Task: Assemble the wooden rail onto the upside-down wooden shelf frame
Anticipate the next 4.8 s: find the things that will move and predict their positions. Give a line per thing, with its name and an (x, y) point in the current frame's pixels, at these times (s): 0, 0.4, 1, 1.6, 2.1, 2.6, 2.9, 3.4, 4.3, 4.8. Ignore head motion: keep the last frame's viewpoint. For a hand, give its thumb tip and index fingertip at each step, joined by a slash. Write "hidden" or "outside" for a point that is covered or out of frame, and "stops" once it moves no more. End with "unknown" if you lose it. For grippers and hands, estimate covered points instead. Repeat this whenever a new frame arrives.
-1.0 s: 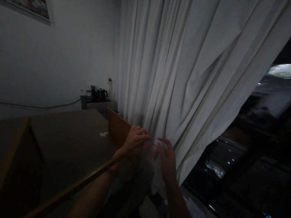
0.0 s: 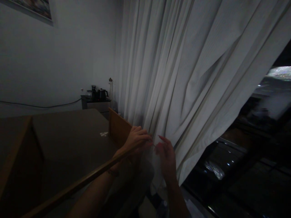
right hand: (159, 143)/(158, 138) (158, 145)/(160, 142) (157, 144)/(157, 155) (156, 151)/(154, 151) (160, 142)/(159, 138) (157, 148)/(157, 143) (157, 147)/(155, 145) (156, 145)/(155, 145) (158, 144)/(156, 139) (156, 151)/(154, 147)

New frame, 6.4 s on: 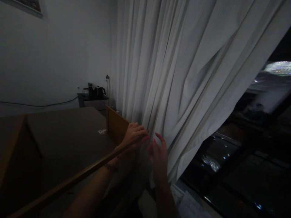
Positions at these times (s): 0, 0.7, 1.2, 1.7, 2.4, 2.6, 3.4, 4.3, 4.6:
right hand: (154, 139)/(154, 135) (153, 144)/(150, 145) (156, 140)/(155, 150) (154, 141)/(154, 143) (152, 142)/(152, 142) (154, 141)/(154, 145) (156, 138)/(153, 147) (154, 142)/(151, 141) (156, 138)/(152, 138)

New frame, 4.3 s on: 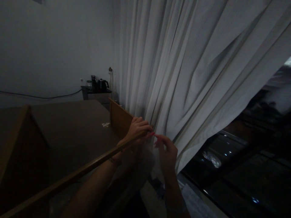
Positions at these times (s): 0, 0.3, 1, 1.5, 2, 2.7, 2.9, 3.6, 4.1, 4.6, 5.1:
right hand: (160, 138)/(156, 136) (162, 134)/(157, 134) (163, 135)/(158, 144) (159, 136)/(159, 140) (158, 139)/(157, 138) (158, 140)/(156, 134) (161, 138)/(160, 136) (160, 140)/(159, 140) (160, 135)/(158, 148) (162, 138)/(159, 142) (161, 135)/(159, 143)

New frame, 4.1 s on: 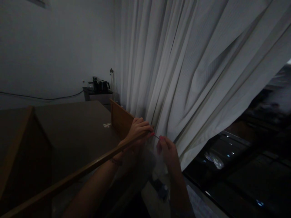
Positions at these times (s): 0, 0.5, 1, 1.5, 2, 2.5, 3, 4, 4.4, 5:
right hand: (160, 135)/(159, 148) (162, 139)/(160, 142) (161, 136)/(160, 143) (164, 139)/(159, 139) (160, 138)/(157, 144) (159, 141)/(156, 136) (163, 136)/(159, 143) (159, 141)/(163, 135) (162, 140)/(161, 136) (162, 134)/(160, 147)

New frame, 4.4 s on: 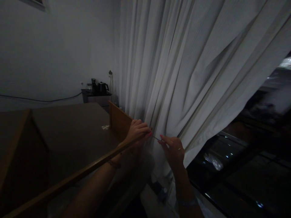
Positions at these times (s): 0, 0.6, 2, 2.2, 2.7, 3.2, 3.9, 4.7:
right hand: (160, 141)/(160, 138) (160, 135)/(158, 148) (158, 141)/(161, 135) (159, 141)/(159, 135) (160, 139)/(159, 133) (159, 139)/(158, 140) (162, 138)/(163, 133) (160, 136)/(159, 143)

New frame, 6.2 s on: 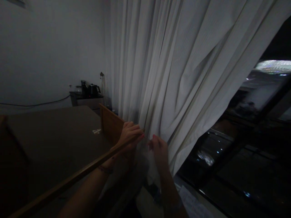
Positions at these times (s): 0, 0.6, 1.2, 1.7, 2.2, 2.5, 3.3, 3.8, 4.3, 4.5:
right hand: (154, 135)/(149, 146) (149, 138)/(149, 149) (155, 144)/(154, 139) (149, 145)/(148, 145) (152, 137)/(152, 136) (154, 139)/(153, 136) (151, 141)/(151, 138) (149, 142)/(150, 134) (150, 140)/(152, 134) (150, 142)/(150, 141)

